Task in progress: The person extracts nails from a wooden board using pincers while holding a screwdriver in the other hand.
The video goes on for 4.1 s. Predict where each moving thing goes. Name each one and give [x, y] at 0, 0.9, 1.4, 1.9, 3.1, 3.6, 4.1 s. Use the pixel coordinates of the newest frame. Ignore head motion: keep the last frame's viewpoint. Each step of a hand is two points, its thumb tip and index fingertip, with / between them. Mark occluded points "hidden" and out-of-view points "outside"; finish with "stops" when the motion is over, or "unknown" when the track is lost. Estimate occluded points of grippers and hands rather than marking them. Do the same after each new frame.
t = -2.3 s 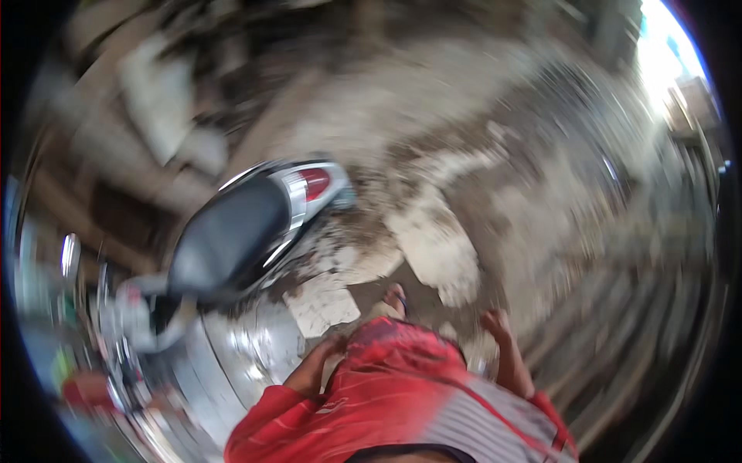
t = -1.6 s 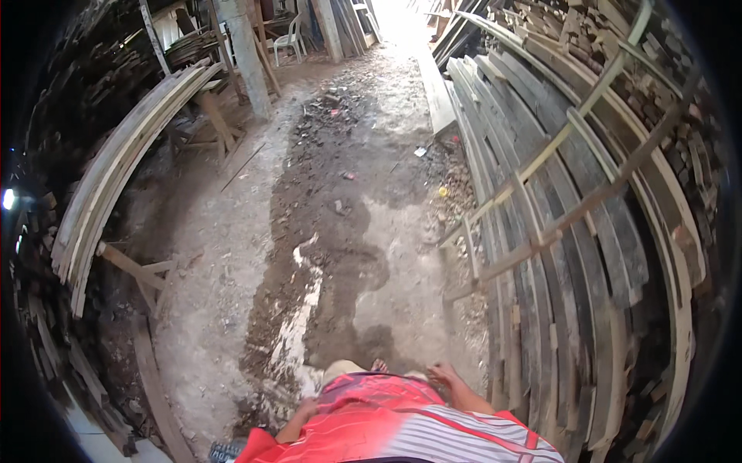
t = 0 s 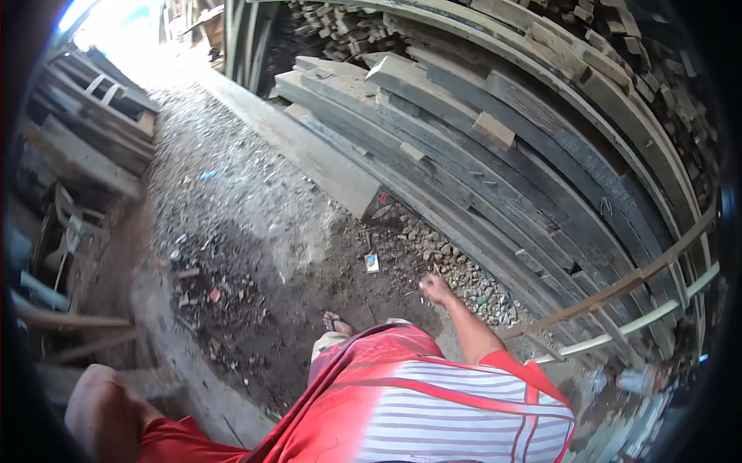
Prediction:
right hand: [423, 287]/[425, 289] [254, 117]/[258, 120] [255, 146]/[263, 151] [217, 106]/[223, 108] [192, 67]/[194, 68] [188, 66]/[192, 66] [177, 64]/[180, 65]

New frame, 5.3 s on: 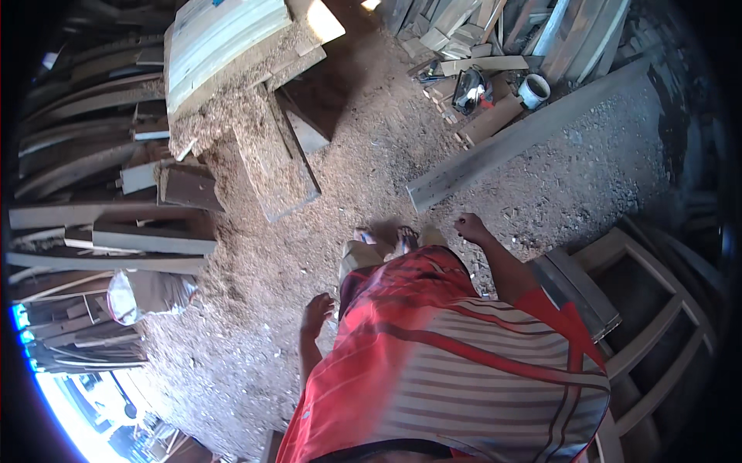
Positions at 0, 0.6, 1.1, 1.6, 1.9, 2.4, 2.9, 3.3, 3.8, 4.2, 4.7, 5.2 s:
black and yellow screwdriver: hidden hidden [433, 71] [433, 71] [433, 71] [430, 72] [405, 85] [316, 177] [252, 321] [229, 392] [186, 443] [173, 456]
metal pincers: hidden hidden [431, 82] [431, 82] [431, 82] [426, 85] [396, 119] [336, 191] [264, 319] [203, 333] [203, 333] [184, 357]
left hand: [322, 296]/[325, 293] [316, 258]/[318, 264] [302, 209]/[302, 222] [311, 179]/[306, 198] [314, 180]/[309, 200] [326, 191]/[323, 214] [375, 264]/[377, 280] [334, 240]/[345, 238] [267, 307]/[270, 295] [240, 376]/[245, 374] [199, 437]/[193, 430] [182, 457]/[175, 449]
right hand: [454, 223]/[457, 226] [443, 191]/[447, 199] [436, 125]/[441, 128] [436, 98]/[436, 93] [436, 90]/[431, 84] [432, 97]/[431, 91] [419, 112]/[415, 104] [366, 190]/[357, 184] [283, 311]/[278, 309] [216, 329]/[214, 325] [211, 331]/[209, 324] [201, 333]/[202, 323]

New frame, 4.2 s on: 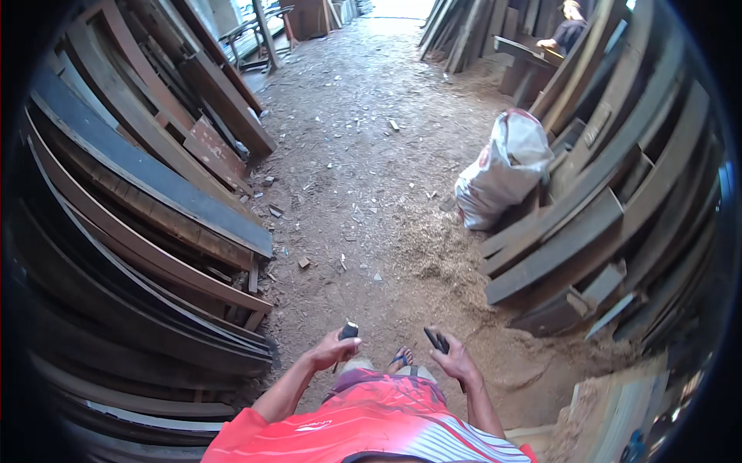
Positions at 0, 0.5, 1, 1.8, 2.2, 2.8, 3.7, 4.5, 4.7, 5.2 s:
black and yellow screwdriver: [348, 335] [303, 158] [304, 50] [315, 50] [327, 30] [317, 31] [307, 33] [305, 18] [309, 12] [311, 7]
metal pincers: [437, 340] [427, 243] [413, 162] [396, 90] [380, 63] [362, 38] [356, 33] [318, 13] [312, 9] [314, 3]
left hand: [358, 342]/[355, 341] [300, 206]/[320, 197] [293, 68]/[311, 66] [320, 60]/[316, 64] [331, 39]/[328, 41] [303, 76]/[300, 78] [309, 40]/[306, 41] [307, 23]/[307, 25] [310, 17]/[311, 19] [311, 12]/[313, 13]
right hand: [428, 353]/[433, 336] [422, 255]/[430, 251] [424, 216]/[433, 224] [392, 93]/[397, 97] [381, 89]/[385, 95] [363, 41]/[365, 44] [352, 36]/[357, 40] [316, 16]/[317, 19] [311, 13]/[311, 14] [317, 8]/[315, 7]

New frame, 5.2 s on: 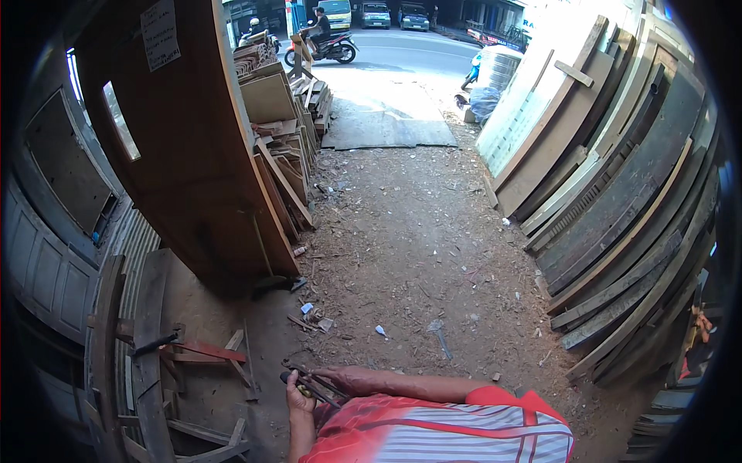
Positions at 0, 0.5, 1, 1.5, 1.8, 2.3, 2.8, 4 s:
black and yellow screwdriver: [296, 384] [279, 365] [239, 382] [213, 414] [183, 419] [156, 393] [163, 396] [177, 442]
metal pincers: [315, 384] [295, 364] [259, 373] [219, 361] [190, 345] [153, 329] [155, 342] [95, 335]
claw hammer with black handle: [154, 345] [154, 345] [154, 345] [154, 345] [154, 345] [145, 345] [156, 349] [93, 345]
left hand: [295, 371]/[300, 368] [283, 355]/[288, 352] [244, 374]/[244, 374] [210, 403]/[214, 409] [180, 407]/[183, 413] [160, 394]/[149, 388] [168, 401]/[160, 393] [181, 440]/[172, 440]
right hand: [333, 390]/[314, 372] [303, 375]/[306, 377] [268, 382]/[268, 384] [226, 370]/[230, 371] [203, 354]/[200, 348] [167, 338]/[162, 327] [173, 349]/[167, 340] [107, 338]/[103, 330]

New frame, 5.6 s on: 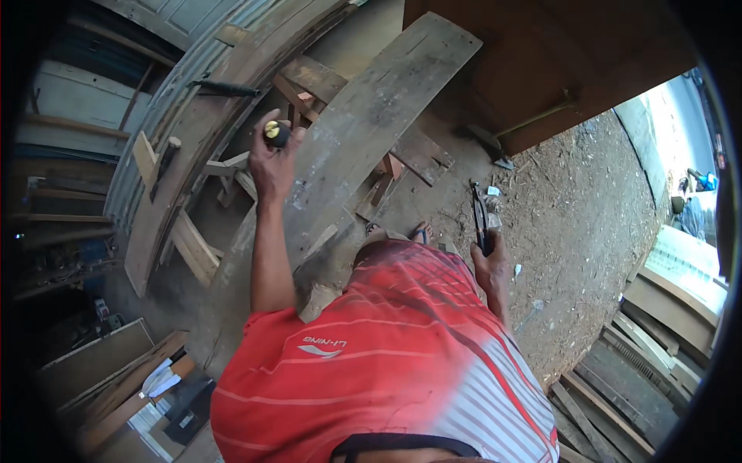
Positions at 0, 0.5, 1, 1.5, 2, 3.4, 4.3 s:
black and yellow screwdriver: [276, 134] [345, 133] [353, 136] [347, 115] [337, 114] [367, 154] [385, 162]
metal pincers: [480, 215] [442, 193] [436, 189] [439, 169] [447, 176] [431, 163] [432, 163]
left hand: [291, 128]/[271, 114] [363, 134]/[348, 122] [370, 139]/[356, 124] [363, 116]/[348, 107] [345, 109]/[335, 107] [360, 162]/[365, 142] [376, 169]/[380, 148]
right hand: [474, 244]/[485, 232] [439, 224]/[451, 207] [431, 219]/[444, 205] [436, 197]/[446, 181] [442, 204]/[454, 191] [428, 194]/[439, 180] [431, 193]/[441, 176]

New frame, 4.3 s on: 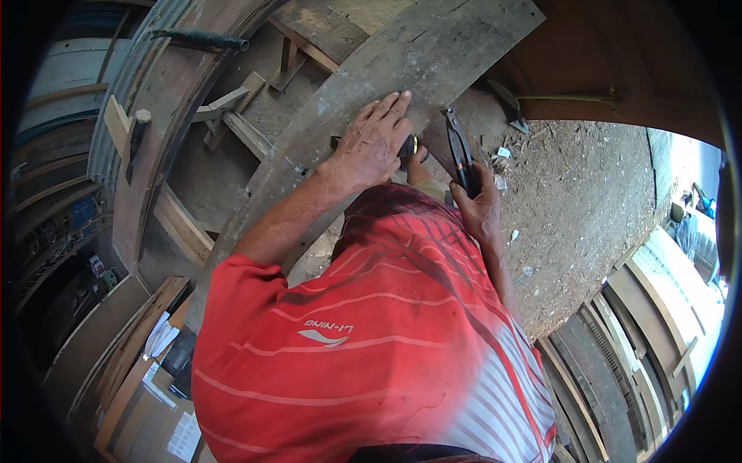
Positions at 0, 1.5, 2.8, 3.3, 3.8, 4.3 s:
black and yellow screwdriver: [406, 146] [385, 125] [418, 167] [289, 394] [200, 353] [225, 446]
metal pincers: [459, 148] [447, 142] [478, 161] [475, 151] hidden hidden
left hand: [394, 152]/[402, 129] [376, 136]/[387, 109] [428, 167]/[429, 149] [295, 422]/[327, 417] [214, 461]/[242, 456] outside
right hand: [454, 185]/[467, 165] [438, 178]/[456, 157] [464, 191]/[474, 182] [459, 190]/[465, 173] [453, 199]/[459, 199] [447, 196]/[451, 194]

